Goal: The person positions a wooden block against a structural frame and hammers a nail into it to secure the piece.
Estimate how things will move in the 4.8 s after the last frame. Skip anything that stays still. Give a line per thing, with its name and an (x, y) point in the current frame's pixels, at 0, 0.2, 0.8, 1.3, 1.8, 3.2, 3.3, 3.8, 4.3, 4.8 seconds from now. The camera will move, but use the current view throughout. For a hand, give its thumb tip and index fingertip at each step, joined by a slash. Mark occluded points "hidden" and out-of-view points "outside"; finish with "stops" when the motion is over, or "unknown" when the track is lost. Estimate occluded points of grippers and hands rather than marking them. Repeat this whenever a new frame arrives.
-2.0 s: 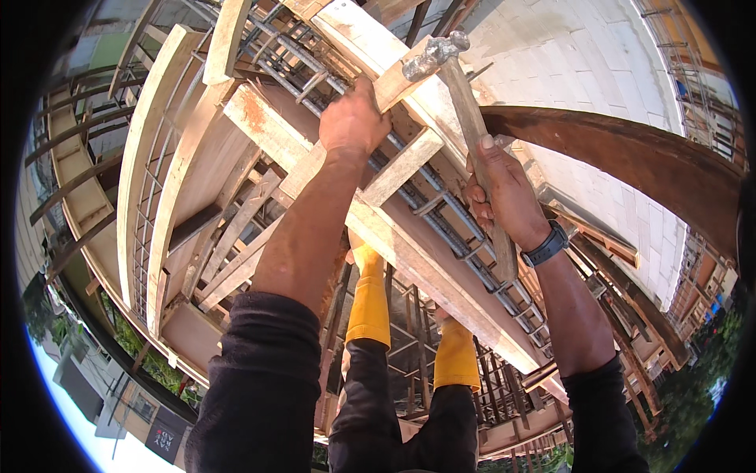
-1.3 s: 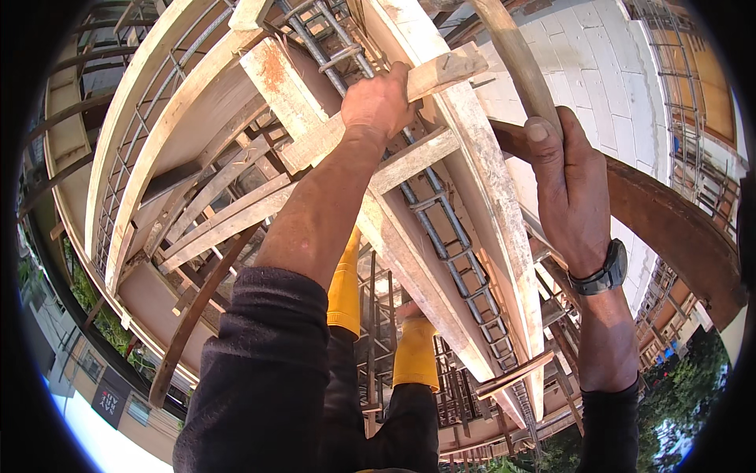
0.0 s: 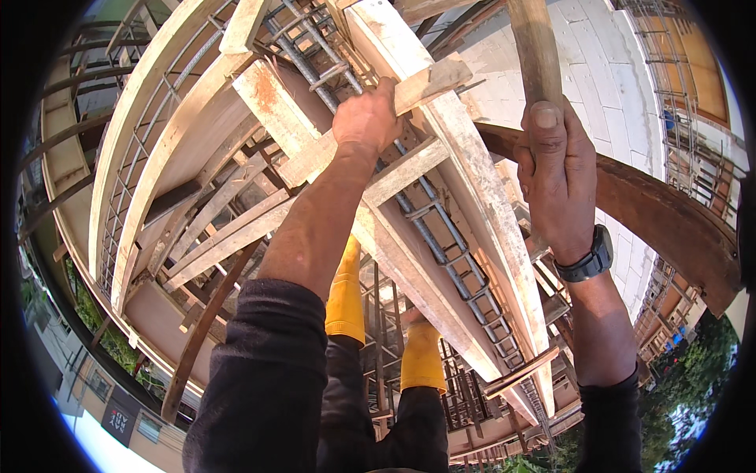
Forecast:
hammer with wooden handle: (541, 71) (513, 86) (528, 83) (477, 111) (509, 119) (516, 270) (515, 265) (508, 247) (521, 259) (519, 249)
long wooden batten with nail: (372, 116) (372, 112) (379, 111) (370, 115) (385, 108) (373, 118) stops
left hand: (398, 119)/(380, 97) (397, 118)/(380, 95) (402, 119)/(385, 98) (396, 118)/(379, 95) (401, 120)/(382, 98) (426, 277)/(394, 251) (417, 359)/(399, 336) (353, 449)/(348, 442) (349, 446)/(346, 436) (343, 441)/(341, 437)
right hand: (525, 109)/(513, 134) (526, 111)/(513, 142) (520, 126)/(510, 138) (491, 132)/(491, 151) (489, 152)/(481, 166) (514, 288)/(513, 301) (512, 282)/(513, 295) (506, 258)/(513, 274) (517, 264)/(526, 294) (515, 259)/(527, 285)

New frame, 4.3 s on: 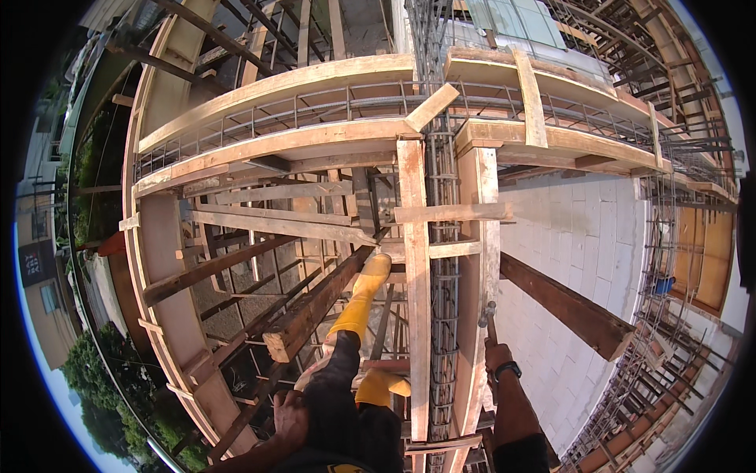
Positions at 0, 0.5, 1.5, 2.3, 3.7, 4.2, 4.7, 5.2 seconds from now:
hammer with wooden handle: (491, 332) (491, 329) (490, 330) (484, 341) (486, 344) (479, 346) stops
left hand: (306, 414)/(306, 406) (300, 410)/(298, 407) (305, 379)/(305, 369) (281, 329)/(285, 315) (281, 322)/(280, 316) (278, 319)/(276, 313) (296, 310)/(293, 313) (392, 210)/(382, 211)
right hand: (488, 335)/(486, 357) (486, 334)/(486, 355) (485, 336)/(484, 355) (477, 348)/(474, 362) (481, 349)/(474, 371) (474, 349)/(465, 368) (470, 345)/(451, 362) (471, 348)/(456, 362)

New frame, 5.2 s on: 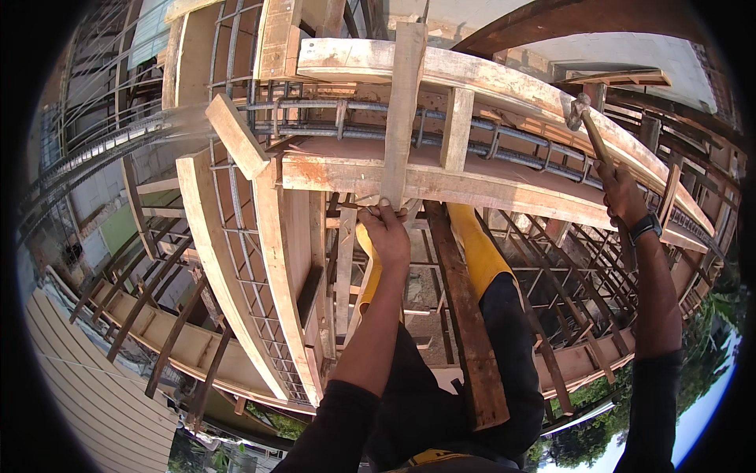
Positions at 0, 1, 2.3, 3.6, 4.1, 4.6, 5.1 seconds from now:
hammer with wooden handle: (599, 148) (602, 148) (466, 225) (568, 204) (530, 270) (510, 254) (523, 257)
long wooden batten with nail: (402, 112) (400, 139) (406, 128) (403, 114) (421, 124) stops
left hand: (381, 199)/(380, 210) (370, 203)/(376, 206) (398, 185)/(396, 178) (392, 115)/(383, 99) (487, 65)/(470, 48) (492, 56)/(476, 53) (405, 198)/(424, 185)
right hand: (599, 160)/(604, 185) (600, 166)/(606, 190) (460, 259)/(471, 246) (553, 235)/(548, 236) (536, 287)/(530, 294) (507, 267)/(499, 275) (518, 274)/(508, 279)

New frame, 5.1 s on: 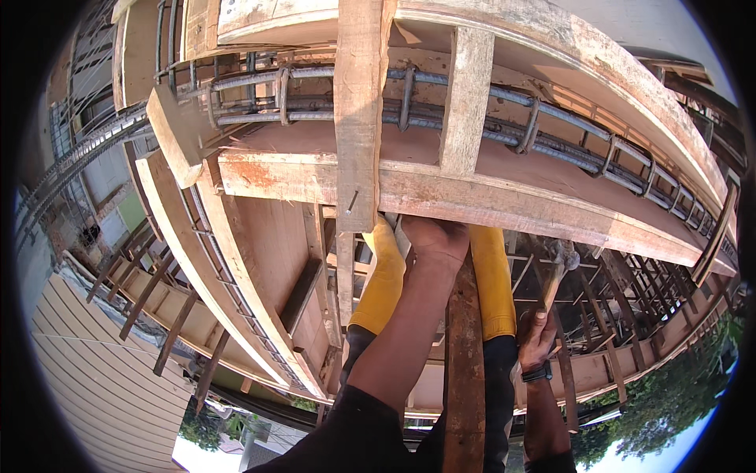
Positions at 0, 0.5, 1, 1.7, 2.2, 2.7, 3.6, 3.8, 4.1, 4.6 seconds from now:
hammer with wooden handle: (552, 287) (627, 310) hidden outside hidden (587, 269) (618, 196) (570, 174) (557, 155) (550, 162)
left hand: (401, 198)/(430, 181) (418, 207)/(438, 176) (425, 202)/(459, 171) (447, 200)/(485, 170) (459, 204)/(495, 176) (469, 189)/(494, 158) (463, 207)/(484, 166) (462, 203)/(484, 173) (454, 214)/(463, 177) (461, 244)/(485, 178)
right hand: (542, 311)/(529, 310) (610, 345)/(607, 337) unknown

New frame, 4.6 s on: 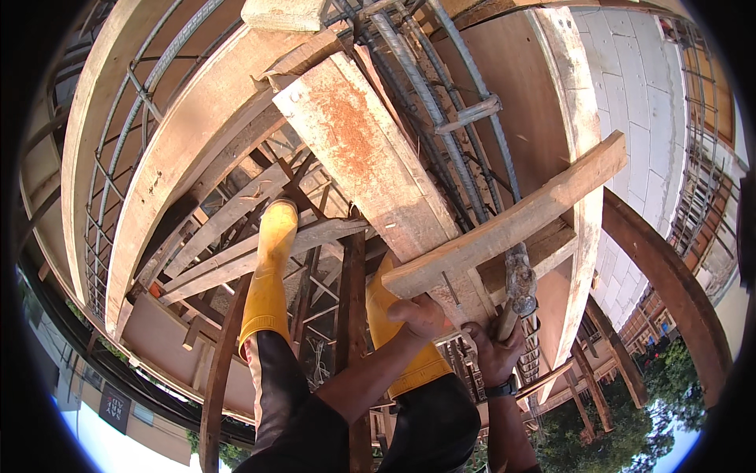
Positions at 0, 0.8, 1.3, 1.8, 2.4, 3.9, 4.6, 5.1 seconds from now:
hammer with wooden handle: (513, 307) (675, 254) (658, 245) (568, 363) (555, 408) (526, 380) (533, 387) (541, 404)
left hand: (388, 305)/(428, 262) (389, 304)/(397, 277) (387, 301)/(385, 269) (423, 293)/(375, 296) (392, 288)/(413, 240) (407, 279)/(436, 256) (406, 278)/(435, 255) (404, 275)/(438, 247)
right hand: (468, 326)/(493, 324) (685, 262)/(666, 285) (667, 256)/(652, 286) (530, 377)/(537, 367) (493, 386)/(507, 366) (500, 361)/(515, 345) (500, 358)/(513, 337) (507, 373)/(516, 355)

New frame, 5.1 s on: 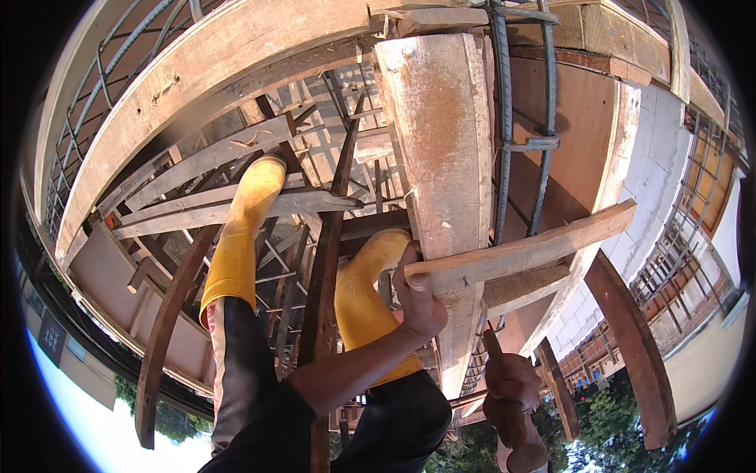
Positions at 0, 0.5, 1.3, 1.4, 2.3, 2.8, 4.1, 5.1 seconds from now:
hammer with wooden handle: (510, 416) (527, 406) (470, 369) (456, 377) (385, 393) (442, 385) (447, 371) (441, 369)
long wooden batten with nail: (527, 252) (528, 247) (563, 242) stops
short wooden spacer block: (526, 289) (526, 289) (526, 289) (526, 289) (618, 388) (556, 331) (545, 299) (542, 296)
left hand: (406, 274)/(434, 250) (410, 273)/(434, 245) (460, 337)/(442, 307) (491, 339)/(507, 304) (586, 393)/(602, 367) (534, 324)/(564, 313) (525, 293)/(567, 293) (517, 296)/(558, 291)
right hand: (482, 384)/(489, 368) (480, 356)/(483, 352) (459, 388)/(450, 388) (443, 392)/(435, 391) (378, 405)/(366, 400) (443, 378)/(431, 382) (458, 367)/(432, 378) (453, 365)/(426, 376)

